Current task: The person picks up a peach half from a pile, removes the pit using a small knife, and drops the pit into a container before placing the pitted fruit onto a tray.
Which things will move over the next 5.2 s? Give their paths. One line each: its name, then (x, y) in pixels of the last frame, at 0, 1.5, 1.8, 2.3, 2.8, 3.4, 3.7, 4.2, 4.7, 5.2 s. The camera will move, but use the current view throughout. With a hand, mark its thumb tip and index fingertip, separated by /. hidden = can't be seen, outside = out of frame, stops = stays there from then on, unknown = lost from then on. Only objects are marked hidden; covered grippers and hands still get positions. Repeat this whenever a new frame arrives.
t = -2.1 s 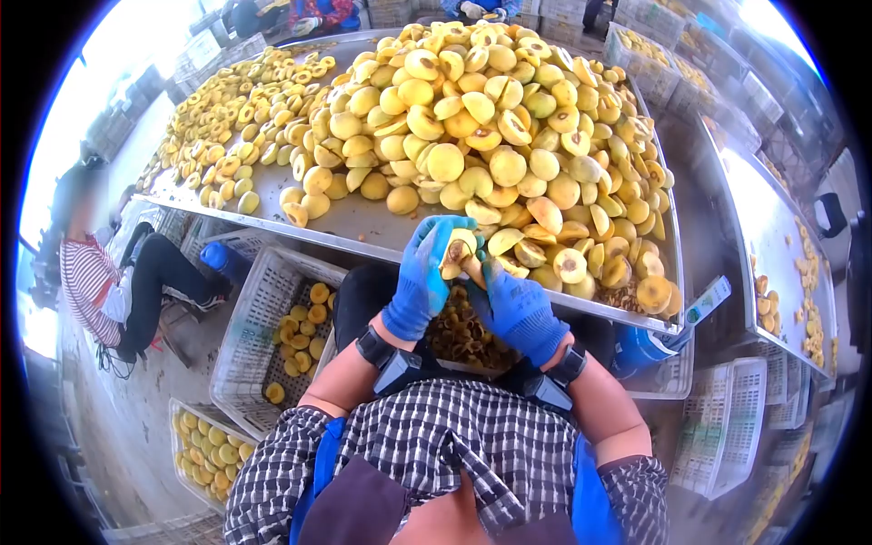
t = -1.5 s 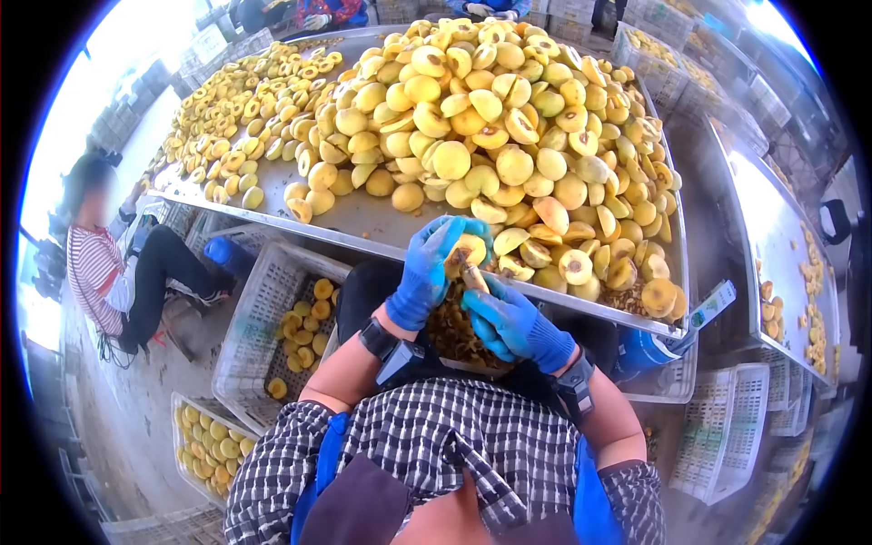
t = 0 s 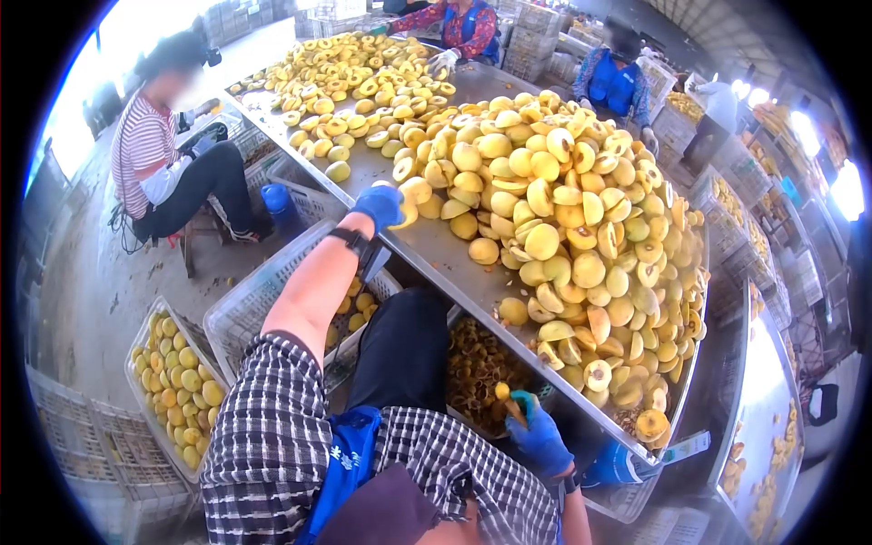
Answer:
small wooden-handled pitting knife: (514, 407) (525, 359) (520, 362) (517, 373) (520, 403) (513, 410) (524, 391) (521, 343) (515, 354) (519, 367)
yellow peach half: (403, 214) (538, 342) (531, 345) (536, 360) hidden hidden hidden hidden hidden hidden
yellow peach half: (484, 251) (484, 251) (484, 251) (484, 251) (484, 251) (493, 250) (486, 262) (519, 319) (521, 329) (528, 350)
left hand: (402, 221)/(404, 204) (538, 325)/(546, 322) (523, 307)/(538, 327) (546, 330)/(543, 352) (462, 308)/(460, 303) (498, 266)/(495, 243) (485, 242)/(495, 244) (519, 299)/(535, 302) (524, 310)/(533, 314) (542, 318)/(546, 345)
right hand: (510, 422)/(516, 402) (514, 375)/(529, 368) (514, 378)/(527, 365) (517, 381)/(500, 387) (527, 416)/(508, 423) (508, 423)/(512, 411) (517, 405)/(523, 397) (511, 359)/(528, 358) (509, 370)/(518, 351) (514, 383)/(507, 368)

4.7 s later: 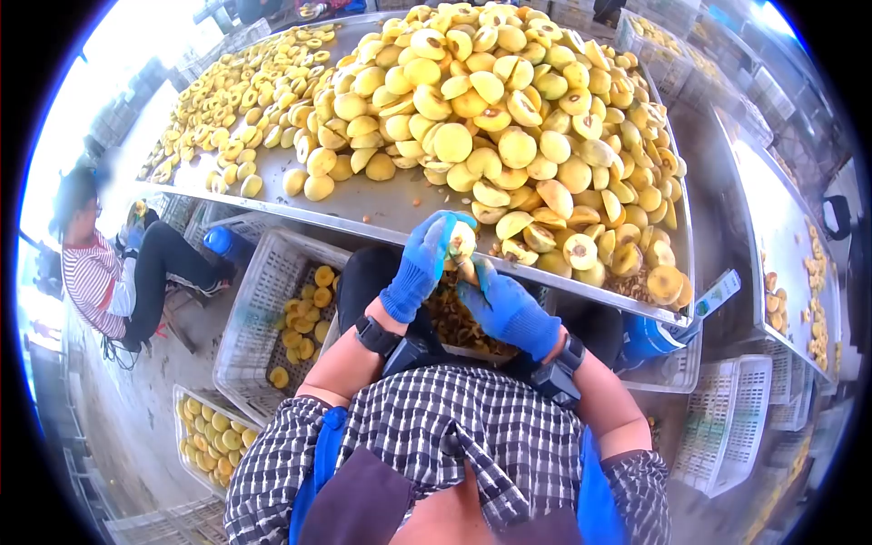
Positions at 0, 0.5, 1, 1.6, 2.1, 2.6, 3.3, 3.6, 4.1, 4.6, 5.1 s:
small wooden-handled pitting knife: (467, 270) (478, 282) (508, 319) (507, 337) (503, 333) (501, 334) (520, 315) (514, 290) (489, 257) (484, 266) (486, 275)
yellow peach half: (461, 241) (473, 261) (435, 267) hidden hidden hidden hidden hidden hidden hidden hidden
yellow peach half: (461, 224) (461, 224) (461, 224) (461, 230) (426, 206) hidden hidden hidden hidden hidden hidden
yellow peach half: (452, 142) (452, 142) (452, 142) (452, 142) (452, 142) (452, 142) (433, 151) (431, 213) (472, 233) (474, 240) (488, 251)
left hand: (449, 222)/(466, 220) (466, 221)/(492, 247) (437, 245)/(442, 251) (476, 232)/(462, 199) (427, 208)/(433, 187) (295, 224)/(277, 194) (435, 159)/(427, 128) (400, 188)/(438, 180) (451, 213)/(470, 203) (485, 239)/(485, 211) (486, 226)/(495, 226)
right hand: (467, 289)/(471, 265) (479, 301)/(467, 288) (520, 322)/(500, 342) (513, 354)/(506, 319) (510, 352)/(502, 317) (506, 352)/(500, 318) (526, 324)/(521, 295) (513, 307)/(523, 281) (480, 280)/(499, 263) (480, 289)/(485, 269) (488, 283)/(476, 291)

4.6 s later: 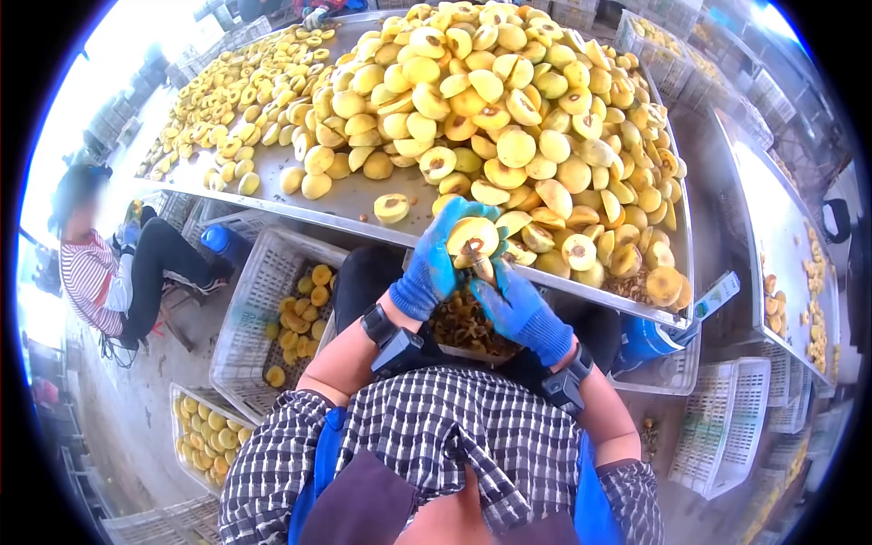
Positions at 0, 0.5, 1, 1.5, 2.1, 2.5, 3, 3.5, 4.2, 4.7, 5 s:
small wooden-handled pitting knife: (481, 266) (483, 275) (476, 287) (500, 330) (510, 263) (499, 238) (497, 247) (485, 269) (490, 279) (474, 288) (480, 329)
yellow peach half: (471, 240) (486, 251) (478, 259) hidden hidden hidden hidden hidden hidden hidden hidden
yellow peach half: (391, 208) (391, 208) (391, 208) (391, 208) (437, 211) (479, 239) (481, 233) (482, 242) (482, 258) (477, 263) (366, 246)
left hand: (482, 239)/(482, 210) (484, 225)/(493, 225) (477, 236)/(486, 235) (313, 241)/(300, 229) (443, 220)/(437, 183) (462, 220)/(487, 212) (469, 222)/(490, 202) (466, 221)/(485, 217) (487, 253)/(497, 241) (461, 244)/(480, 236) (358, 239)/(355, 222)
right hand: (477, 289)/(483, 269) (485, 283)/(474, 291) (476, 298)/(465, 312) (499, 343)/(498, 319) (491, 285)/(498, 269) (492, 249)/(502, 230) (489, 274)/(507, 261) (475, 296)/(493, 267) (490, 299)/(499, 280) (474, 297)/(462, 307) (485, 338)/(490, 326)

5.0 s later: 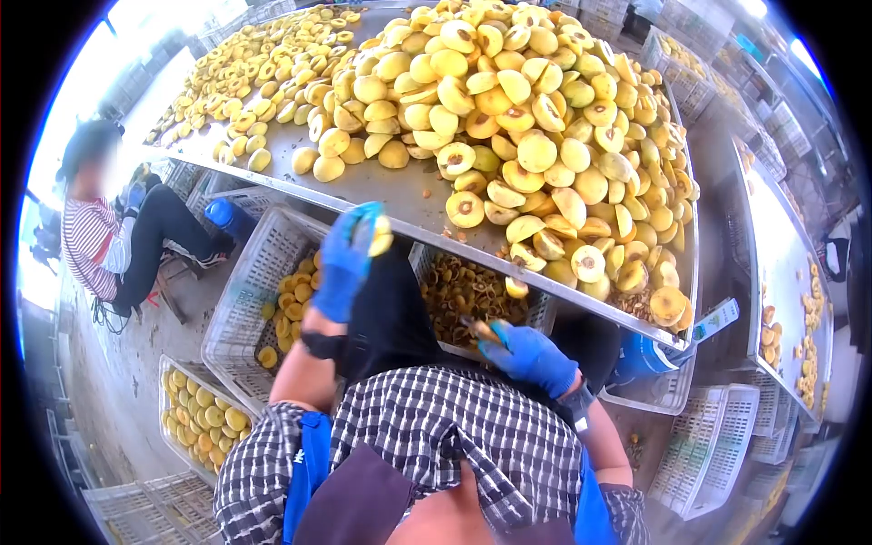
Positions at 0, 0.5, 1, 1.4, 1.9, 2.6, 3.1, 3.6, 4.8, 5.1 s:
small wooden-handled pitting knife: (484, 331) (490, 329) (507, 260) (515, 271) (502, 276) (498, 274) (507, 275) (496, 298) (504, 313) (515, 252)
yellow peach half: (465, 208) (467, 209) (491, 226) (490, 250) (492, 258) (496, 249) (495, 244) (497, 263) hidden hidden
yellow peach half: (455, 158) (455, 158) (455, 158) (455, 158) (455, 158) (455, 158) (455, 158) (455, 158) (462, 168) (467, 211)
left hand: (370, 227)/(368, 211) (472, 211)/(451, 197) (485, 227)/(494, 203) (481, 220)/(499, 219) (496, 241)/(511, 226) (494, 219)/(510, 229) (492, 239)/(505, 225) (487, 249)/(510, 240) (470, 173)/(457, 154) (465, 193)/(476, 173)
right hand: (488, 341)/(493, 329) (487, 345)/(498, 334) (499, 288)/(509, 266) (509, 291)/(524, 269) (496, 300)/(515, 271) (490, 297)/(499, 266) (506, 283)/(499, 279) (501, 292)/(482, 315) (509, 332)/(512, 310) (507, 279)/(521, 249)

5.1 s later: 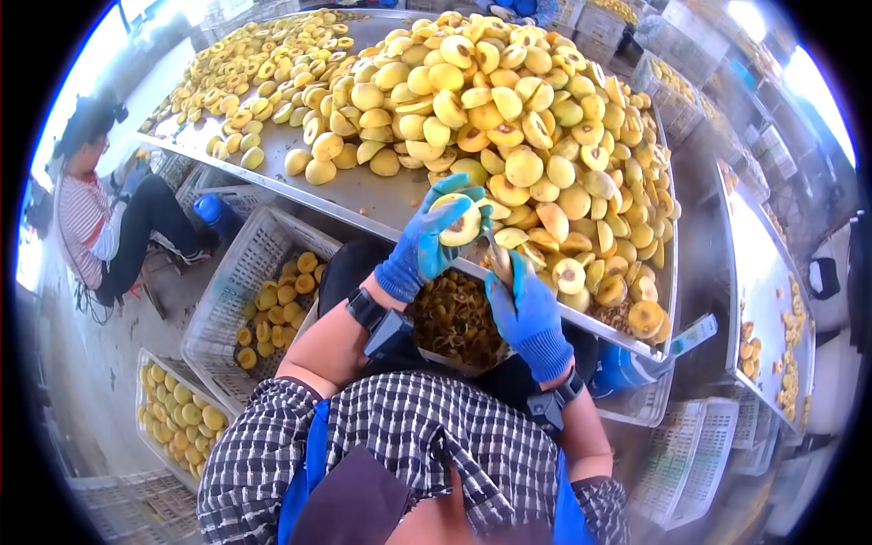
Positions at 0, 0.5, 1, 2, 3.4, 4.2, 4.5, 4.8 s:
small wooden-handled pitting knife: (500, 260) (476, 271) (489, 278) (498, 339) (487, 248) (468, 270) (464, 272) (472, 267)
yellow peach half: (455, 219) (471, 243) (497, 253) hidden hidden hidden hidden hidden
yellow peach half: (457, 199) (457, 199) (457, 199) (457, 199) (464, 243) (456, 247) (452, 251) (457, 245)
left hand: (455, 201)/(466, 183) (452, 199)/(490, 217) (494, 208)/(515, 237) (358, 228)/(358, 210) (433, 193)/(469, 191) (424, 204)/(460, 219) (422, 215)/(456, 224) (421, 205)/(459, 217)
right hand: (491, 286)/(506, 258) (470, 292)/(481, 268) (486, 293)/(472, 291) (498, 355)/(504, 340) (475, 269)/(491, 234) (462, 291)/(481, 269) (457, 300)/(476, 277) (459, 287)/(479, 269)

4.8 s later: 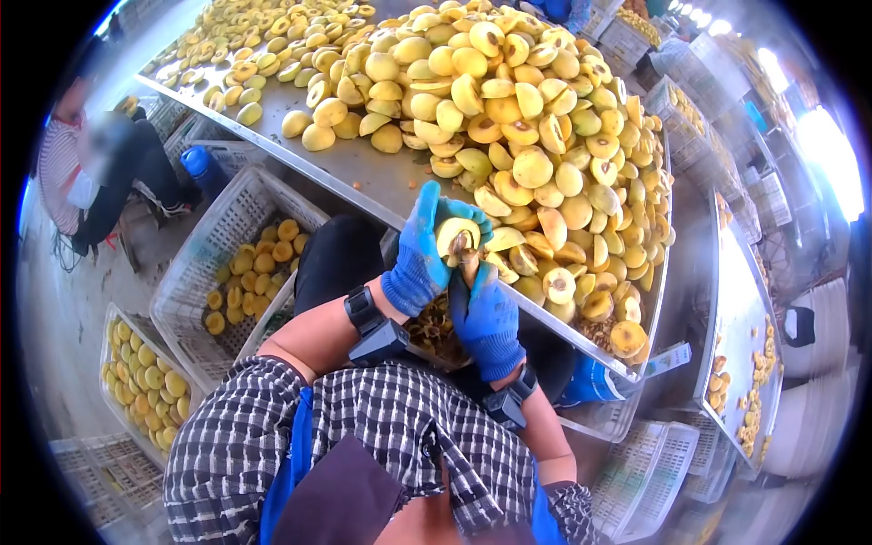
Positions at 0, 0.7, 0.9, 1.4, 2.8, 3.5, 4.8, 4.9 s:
small wooden-handled pitting knife: (469, 263) (473, 267) (467, 272) (465, 276) (468, 311) (490, 337) (490, 230) (492, 233)
yellow peach half: (458, 238) (467, 245) (469, 249) (474, 252) (434, 238) hidden hidden hidden
left hand: (427, 190)/(465, 210) (457, 202)/(479, 213) (464, 211)/(477, 226) (466, 216)/(481, 232) (439, 201)/(448, 218) (502, 195)/(477, 199) (489, 190)/(496, 190) (479, 176)/(498, 186)
right hand: (452, 283)/(475, 266) (458, 295)/(481, 266) (459, 295)/(478, 275) (452, 296)/(470, 269) (464, 332)/(472, 317) (490, 355)/(495, 314) (484, 265)/(505, 235) (479, 262)/(501, 229)

